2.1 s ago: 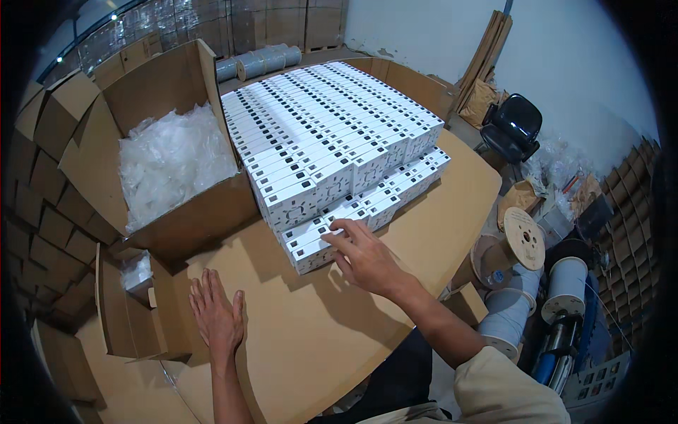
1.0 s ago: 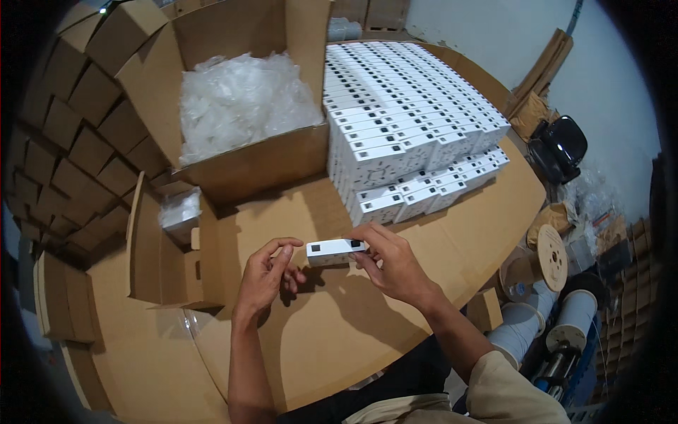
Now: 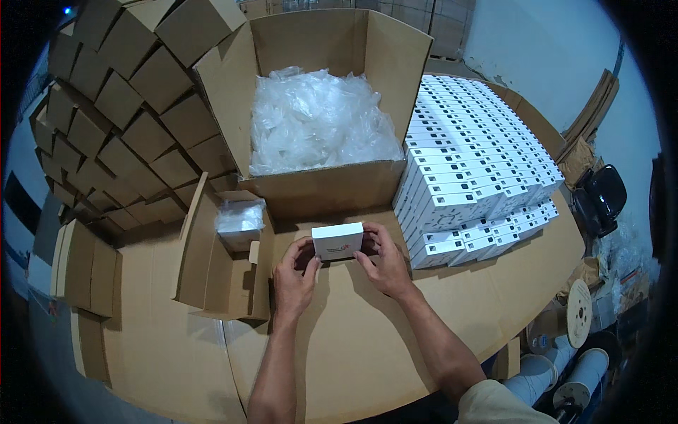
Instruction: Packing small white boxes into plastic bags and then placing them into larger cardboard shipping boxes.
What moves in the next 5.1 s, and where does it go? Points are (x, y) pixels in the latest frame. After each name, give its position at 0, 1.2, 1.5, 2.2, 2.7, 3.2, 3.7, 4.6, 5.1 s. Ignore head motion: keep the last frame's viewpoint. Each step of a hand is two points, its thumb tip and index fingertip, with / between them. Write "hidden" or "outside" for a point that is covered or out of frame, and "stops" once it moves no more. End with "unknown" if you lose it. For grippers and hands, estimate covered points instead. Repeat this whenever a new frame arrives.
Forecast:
clear plastic bag: hidden hidden hidden (302, 98) (346, 290) (333, 280) (337, 292) (328, 293) (333, 297)
left hand: (316, 259)/(310, 240) (341, 117)/(335, 103) (329, 103)/(326, 98) (275, 81)/(276, 87) (316, 289)/(318, 288) (314, 282)/(322, 276) (307, 282)/(313, 284) (284, 287)/(293, 287) (292, 287)/(298, 286)
right hand: (358, 254)/(364, 227) (373, 251)/(372, 228) (370, 250)/(367, 229) (365, 251)/(365, 231) (384, 259)/(370, 260) (355, 270)/(356, 274) (368, 263)/(367, 267) (364, 307)/(378, 311) (360, 297)/(372, 295)

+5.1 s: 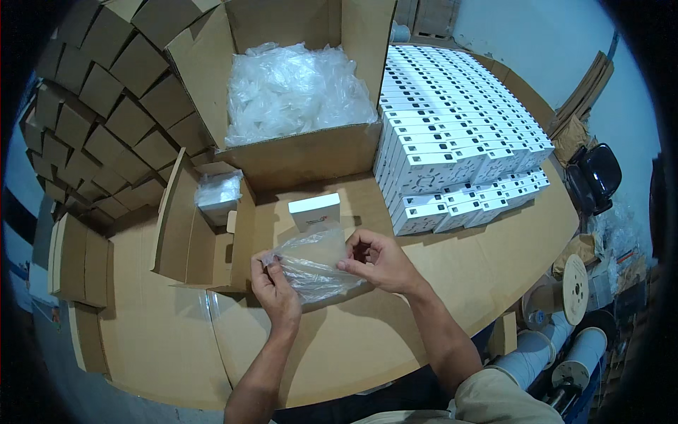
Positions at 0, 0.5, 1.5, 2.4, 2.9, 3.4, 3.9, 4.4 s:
clear plastic bag: (311, 266) (319, 270) (326, 283) (329, 279) (321, 269) (325, 283) (311, 276) (323, 271)
left hand: (270, 257)/(277, 256) (274, 255)/(284, 258) (290, 254)/(298, 264) (290, 255)/(294, 261) (281, 256)/(284, 255) (283, 253)/(282, 256) (269, 251)/(270, 254) (289, 255)/(299, 266)
right hand: (339, 265)/(352, 262) (343, 254)/(347, 232) (342, 269)/(349, 261) (345, 267)/(360, 261) (347, 245)/(349, 236) (341, 249)/(338, 245) (335, 246)/(338, 257) (352, 231)/(348, 243)

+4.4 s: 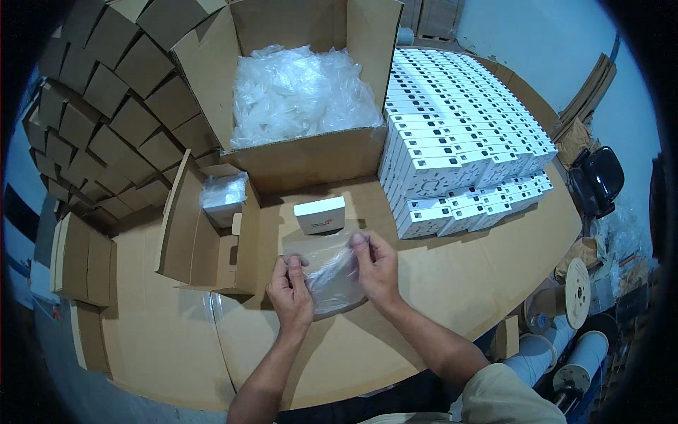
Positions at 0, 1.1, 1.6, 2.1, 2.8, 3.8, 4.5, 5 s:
small white box: (320, 215) (320, 215) (320, 215) (320, 215) (320, 215) (320, 213) (326, 197) (324, 220)
clear plastic bag: (327, 273) (330, 276) (329, 277) (325, 277) (318, 265) (320, 259) (318, 262) (319, 265)
left hand: (294, 257)/(304, 268) (327, 267)/(312, 261) (327, 269)/(312, 260) (323, 265)/(308, 259) (337, 282)/(316, 260) (332, 277)/(314, 261) stops
right hand: (357, 234)/(352, 246) (359, 240)/(362, 227) (348, 252)/(348, 243) (344, 265)/(344, 252) (324, 262)/(325, 262) (343, 218)/(340, 197) (356, 208)/(367, 193) (353, 214)/(361, 202)

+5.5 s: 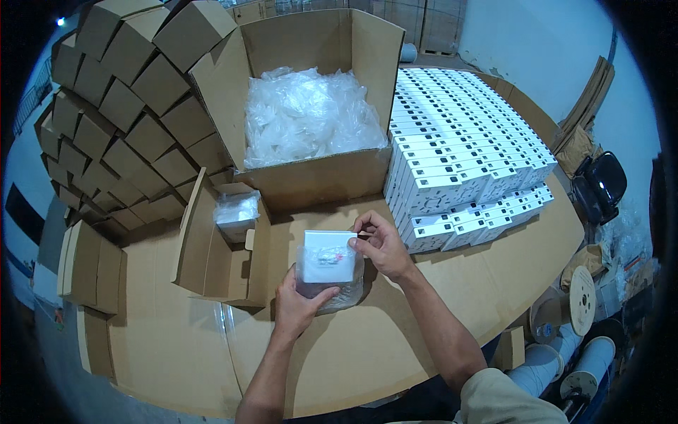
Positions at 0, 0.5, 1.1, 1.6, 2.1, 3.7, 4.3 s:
small white box: (329, 257) (320, 259) (323, 272) (321, 266) (324, 265) (331, 270) (329, 269)
clear plastic bag: (329, 278) (319, 268) (320, 266) (319, 262) (321, 262) (325, 270) (327, 269)
left hand: (338, 289)/(319, 267) (305, 265)/(306, 265) (306, 265)/(305, 263) (286, 263)/(301, 255) (317, 265)/(311, 253) (313, 263)/(293, 252) (322, 276)/(315, 259)
right hand: (350, 242)/(355, 229) (341, 250)/(342, 235) (336, 250)/(329, 243) (345, 240)/(330, 243) (339, 269)/(330, 243) (345, 270)/(336, 256) (344, 270)/(335, 255)

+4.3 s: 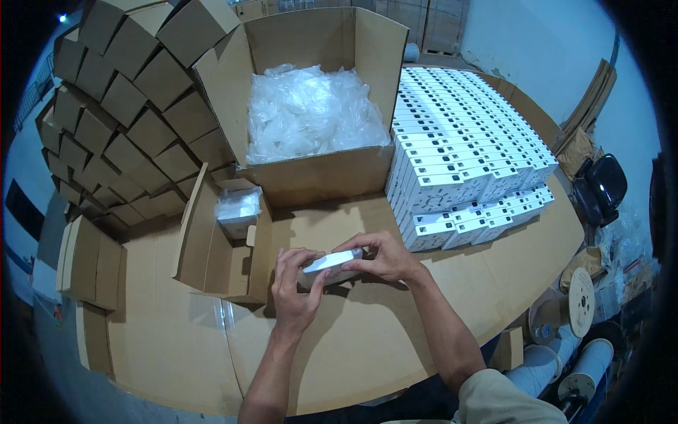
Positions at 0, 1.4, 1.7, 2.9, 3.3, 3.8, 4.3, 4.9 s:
small white box: (331, 266) (244, 198) (237, 209) (236, 219) stops
clear plastic bag: (328, 266) (241, 197) (234, 209) (235, 217) stops
left hand: (323, 272)/(316, 255) (336, 353)/(309, 321) (336, 352)/(310, 320) (341, 316)/(315, 285) (329, 274)/(306, 243) (312, 268)/(298, 240) (317, 265)/(297, 237) (319, 266)/(298, 237)
right hand: (345, 267)/(336, 252) (277, 203)/(274, 188) (269, 211)/(264, 195) (250, 230)/(247, 218) (319, 231)/(311, 196) (521, 175)/(523, 156) (551, 179)/(553, 160) (550, 188)/(551, 176)

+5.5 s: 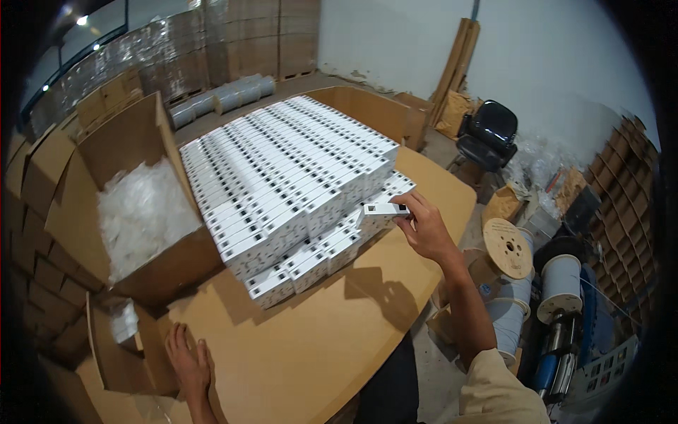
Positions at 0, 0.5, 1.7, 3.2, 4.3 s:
small white box: (383, 215) (241, 301) (207, 318) (197, 322) (197, 322)
left hand: (199, 344)/(183, 329) (201, 341)/(199, 333) (201, 339)/(187, 324) (148, 185)/(145, 190) (220, 349)/(216, 352)
right hand: (399, 219)/(395, 204) (259, 302)/(248, 285) (228, 321)/(219, 301) (232, 322)/(222, 300) (232, 344)/(235, 328)

